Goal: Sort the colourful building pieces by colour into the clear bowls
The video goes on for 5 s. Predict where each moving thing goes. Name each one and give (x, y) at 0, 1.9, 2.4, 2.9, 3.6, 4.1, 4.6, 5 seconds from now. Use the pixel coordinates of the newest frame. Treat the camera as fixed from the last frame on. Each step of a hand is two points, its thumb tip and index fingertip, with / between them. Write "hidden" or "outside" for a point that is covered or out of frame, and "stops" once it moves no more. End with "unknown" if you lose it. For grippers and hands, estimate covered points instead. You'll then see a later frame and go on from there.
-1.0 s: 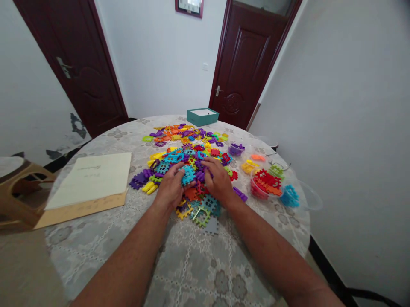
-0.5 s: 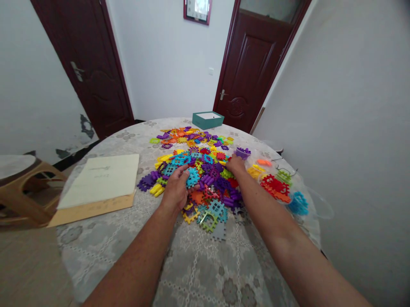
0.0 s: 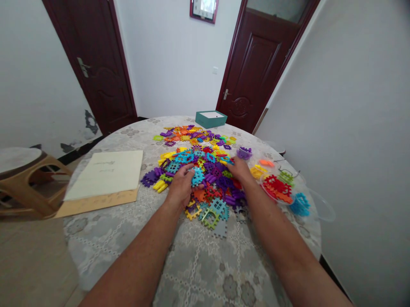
bunch of light blue building pieces: (197, 177) (208, 179) (214, 178) (307, 169) (307, 200) (304, 204) stops
right hand: (227, 164)/(230, 160) (217, 182)/(218, 168) unknown

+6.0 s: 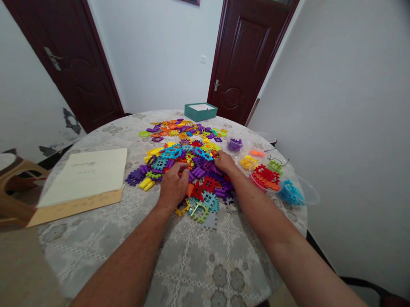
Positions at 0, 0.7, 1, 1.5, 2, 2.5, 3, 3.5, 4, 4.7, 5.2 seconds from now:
bunch of red building pieces: hidden hidden (217, 155) (205, 173) (189, 173) (195, 173) (190, 172) (183, 170) (184, 170) (192, 172) (191, 172)
left hand: (188, 170)/(190, 167) (188, 170)/(191, 168) (188, 170)/(191, 167) (202, 173)/(200, 167) (190, 171)/(186, 165) (201, 173)/(197, 165) (193, 174)/(191, 161) (188, 174)/(182, 159) (184, 171)/(182, 160) (198, 175)/(194, 163) (195, 177)/(192, 164)
right hand: (217, 158)/(216, 155) (216, 160)/(216, 159) (219, 157)/(220, 160) (210, 174)/(209, 178) (211, 184)/(210, 178) (213, 177)/(216, 174) (206, 186)/(206, 182) (196, 201)/(200, 191) (203, 191)/(203, 190) (224, 177)/(222, 175) (229, 181)/(227, 179)

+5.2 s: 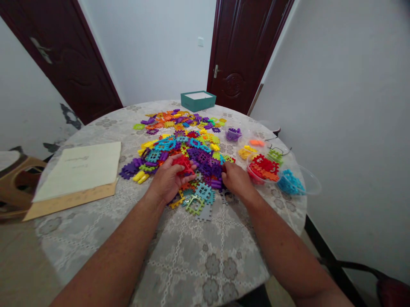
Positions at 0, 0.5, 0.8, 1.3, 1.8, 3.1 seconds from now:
bunch of red building pieces: (183, 165) (182, 164) (181, 164) (183, 167) (193, 171) (188, 168)
left hand: (187, 169)/(185, 156) (185, 168)/(182, 155) (185, 168)/(182, 155) (187, 166)/(185, 158) (199, 178)/(198, 161) (192, 174)/(190, 157)
right hand: (225, 173)/(223, 171) (213, 174)/(204, 172) (212, 177)/(209, 167) (217, 161)/(214, 163) (204, 170)/(202, 168) (229, 168)/(226, 158)

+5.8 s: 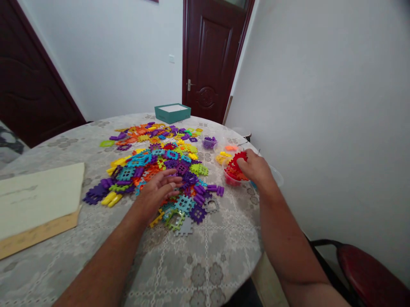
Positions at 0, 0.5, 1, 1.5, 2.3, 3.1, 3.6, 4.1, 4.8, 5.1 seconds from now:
bunch of red building pieces: (240, 161) (230, 166) (231, 168) (231, 167) (231, 166) (230, 167) (233, 168) stops
left hand: (178, 182)/(177, 172) (177, 183)/(177, 173) (177, 183)/(178, 174) (175, 181)/(177, 175) (178, 183)/(179, 178) (177, 183)/(179, 178) (170, 178)/(171, 175) stops
right hand: (241, 160)/(243, 156) (230, 161)/(229, 160) (235, 162)/(233, 158) (237, 162)/(235, 158) (237, 159)/(237, 161) (236, 162)/(233, 159) (239, 158)/(236, 155) (203, 174)/(196, 162) (197, 179)/(196, 168) (198, 176)/(197, 168)

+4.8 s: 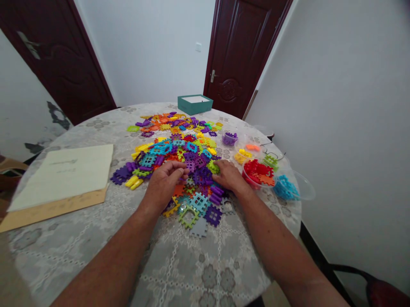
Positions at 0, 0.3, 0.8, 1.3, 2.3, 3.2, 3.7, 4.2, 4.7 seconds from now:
bunch of lime green building pieces: (213, 167) (214, 165) (217, 162) (206, 169) (198, 173) (190, 175) (198, 171) (194, 171) (179, 170)
left hand: (186, 169)/(187, 168) (187, 169)/(187, 168) (186, 170)/(187, 168) (191, 170)/(190, 166) (191, 172)/(188, 174) (192, 176)/(192, 166) (193, 178)/(193, 164) (192, 176)/(191, 164) (184, 175)/(185, 163)
right hand: (214, 175)/(213, 163) (215, 172)/(215, 164) (220, 164)/(221, 164) (210, 168)/(207, 169) (206, 169)/(204, 171) (199, 182)/(187, 170) (199, 173)/(195, 169) (208, 169)/(203, 162) (217, 165)/(214, 162)

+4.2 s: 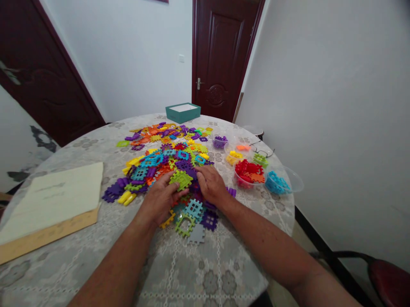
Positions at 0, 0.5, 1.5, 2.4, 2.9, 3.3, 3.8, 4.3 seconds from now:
bunch of lime green building pieces: (181, 180) (174, 177) (171, 178) (169, 176) (172, 178) (172, 178) (175, 176) (188, 178)
left hand: (183, 184)/(182, 173) (176, 184)/(176, 172) (176, 181)/(175, 173) (172, 180)/(171, 171) (170, 180)/(171, 172) (179, 185)/(177, 170) (179, 191)/(174, 174) (192, 184)/(186, 166)
right hand: (200, 175)/(194, 169) (209, 170)/(207, 167) (189, 175)/(181, 170) (204, 172)/(204, 171) (205, 163)/(203, 164) (180, 183)/(176, 181) (179, 181)/(175, 164) (189, 184)/(186, 174)

